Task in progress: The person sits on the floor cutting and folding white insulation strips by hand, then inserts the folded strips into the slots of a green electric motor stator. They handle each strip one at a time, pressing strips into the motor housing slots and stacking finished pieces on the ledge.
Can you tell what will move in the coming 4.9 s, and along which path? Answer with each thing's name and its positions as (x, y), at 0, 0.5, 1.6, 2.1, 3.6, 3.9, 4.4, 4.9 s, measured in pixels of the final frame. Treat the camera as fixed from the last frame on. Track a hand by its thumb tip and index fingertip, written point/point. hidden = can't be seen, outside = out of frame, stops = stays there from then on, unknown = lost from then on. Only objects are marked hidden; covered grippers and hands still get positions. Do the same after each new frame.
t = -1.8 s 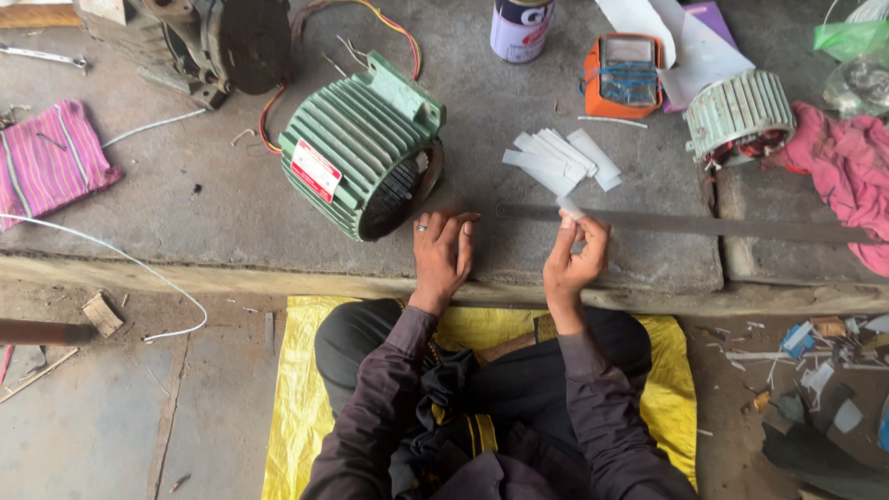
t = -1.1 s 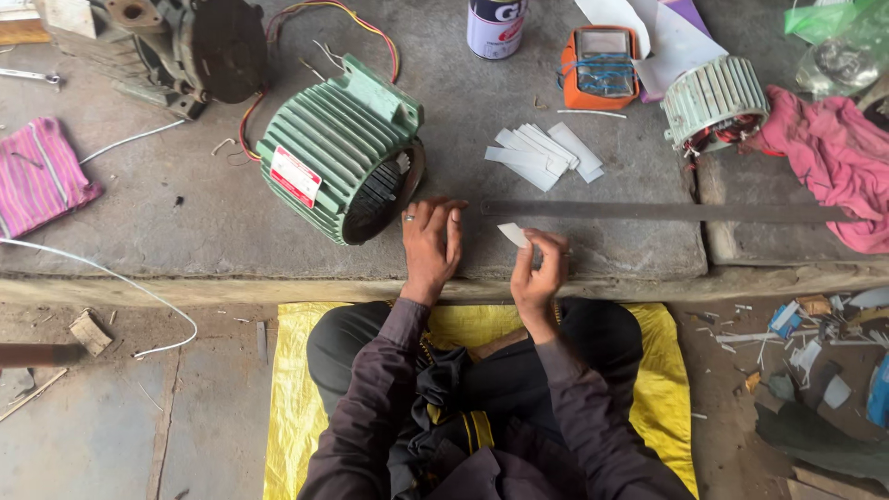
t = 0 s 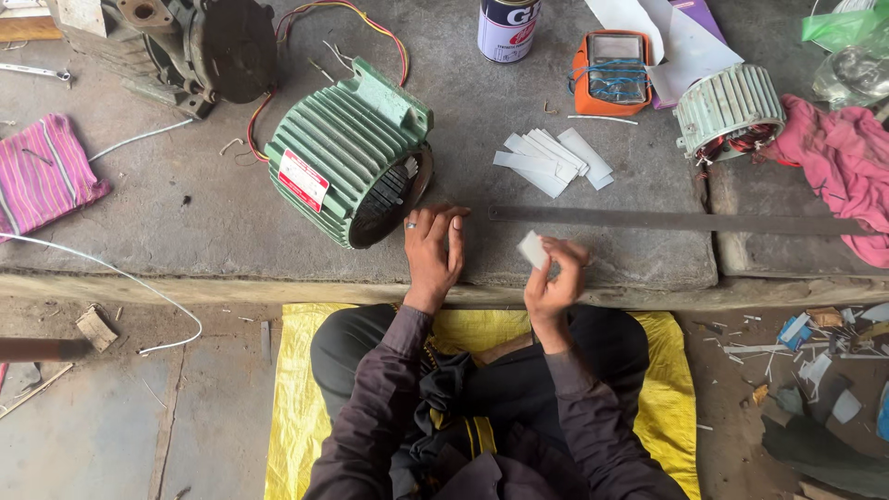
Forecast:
white insulation strip: (533, 250) (557, 213) (552, 247) (485, 271) (510, 347) (514, 351) (513, 362) (514, 369)
left hand: (456, 218)/(464, 211) (456, 230)/(465, 224) (455, 218)/(464, 211) (455, 215)/(465, 208) (510, 329)/(509, 318) (501, 335)/(506, 329) (503, 339)/(503, 326) (509, 346)/(507, 326)
right hand: (545, 243)/(547, 238) (572, 209)/(580, 204) (549, 236)/(551, 231) (507, 257)/(509, 255) (522, 324)/(522, 305) (522, 331)/(522, 311) (522, 334)/(521, 324) (522, 344)/(519, 330)

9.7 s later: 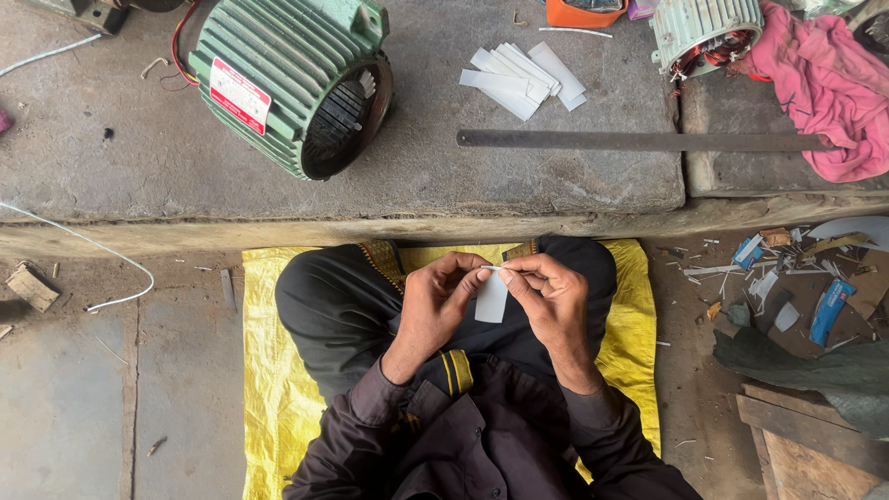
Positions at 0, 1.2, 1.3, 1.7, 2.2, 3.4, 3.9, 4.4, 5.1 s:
left hand: (486, 276)/(485, 267) (480, 279)/(484, 280) (479, 279)/(484, 280) (466, 272)/(473, 270) (486, 286)/(484, 263) (484, 277)/(482, 266) stops
right hand: (506, 274)/(506, 265) (502, 281)/(501, 275) (501, 280)/(498, 275) (491, 313)/(491, 283) (511, 267)/(508, 251) (498, 274)/(499, 261) (499, 274)/(499, 262) (497, 277)/(497, 262) (497, 268)/(500, 257)

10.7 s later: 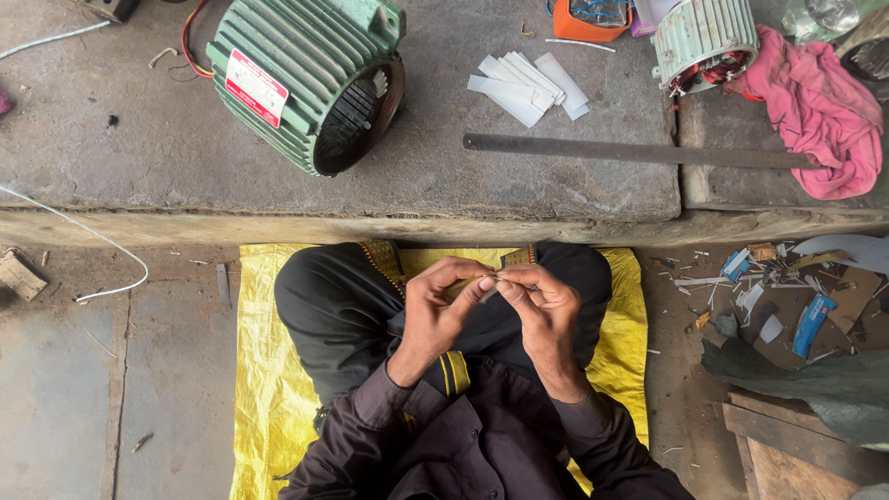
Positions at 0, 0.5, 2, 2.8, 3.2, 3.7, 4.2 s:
white insulation strip: (492, 286) (449, 177) (441, 158) (441, 167) (442, 158) (456, 186) (474, 219)
left hand: (488, 283)/(489, 273) (483, 196)/(481, 173) (490, 218)/(468, 150) (487, 230)/(452, 166) (489, 222)/(454, 155) (438, 190)/(430, 177) (467, 228)/(466, 214)
right hand: (503, 284)/(501, 274) (482, 148)/(486, 124) (469, 143)/(468, 131) (477, 186)/(470, 171) (475, 143)/(477, 125) (477, 197)/(488, 169) (485, 224)/(489, 215)

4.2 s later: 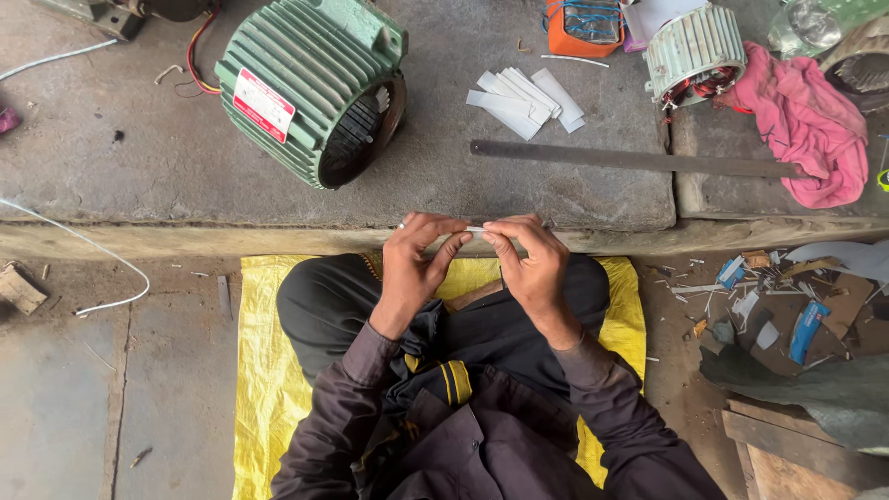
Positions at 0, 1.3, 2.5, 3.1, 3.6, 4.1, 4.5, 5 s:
white insulation strip: (475, 229) (438, 183) (441, 179) (438, 179) (438, 179) (434, 177) (480, 235) (471, 271)
long steel ruler: (640, 161) (641, 161) (629, 163) (618, 160) (613, 163) (641, 181) (625, 179) (625, 179)
left hand: (468, 238)/(467, 224) (501, 230)/(464, 180) (502, 228)/(466, 182) (487, 228)/(456, 174) (490, 227)/(455, 170) (487, 220)/(454, 164) (470, 233)/(467, 227) (460, 259)/(457, 252)
right hand: (486, 234)/(490, 225) (475, 168)/(476, 163) (461, 156)/(465, 149) (450, 164)/(454, 152) (453, 173)/(455, 164) (466, 141)/(466, 124) (492, 237)/(491, 222) (480, 251)/(476, 245)

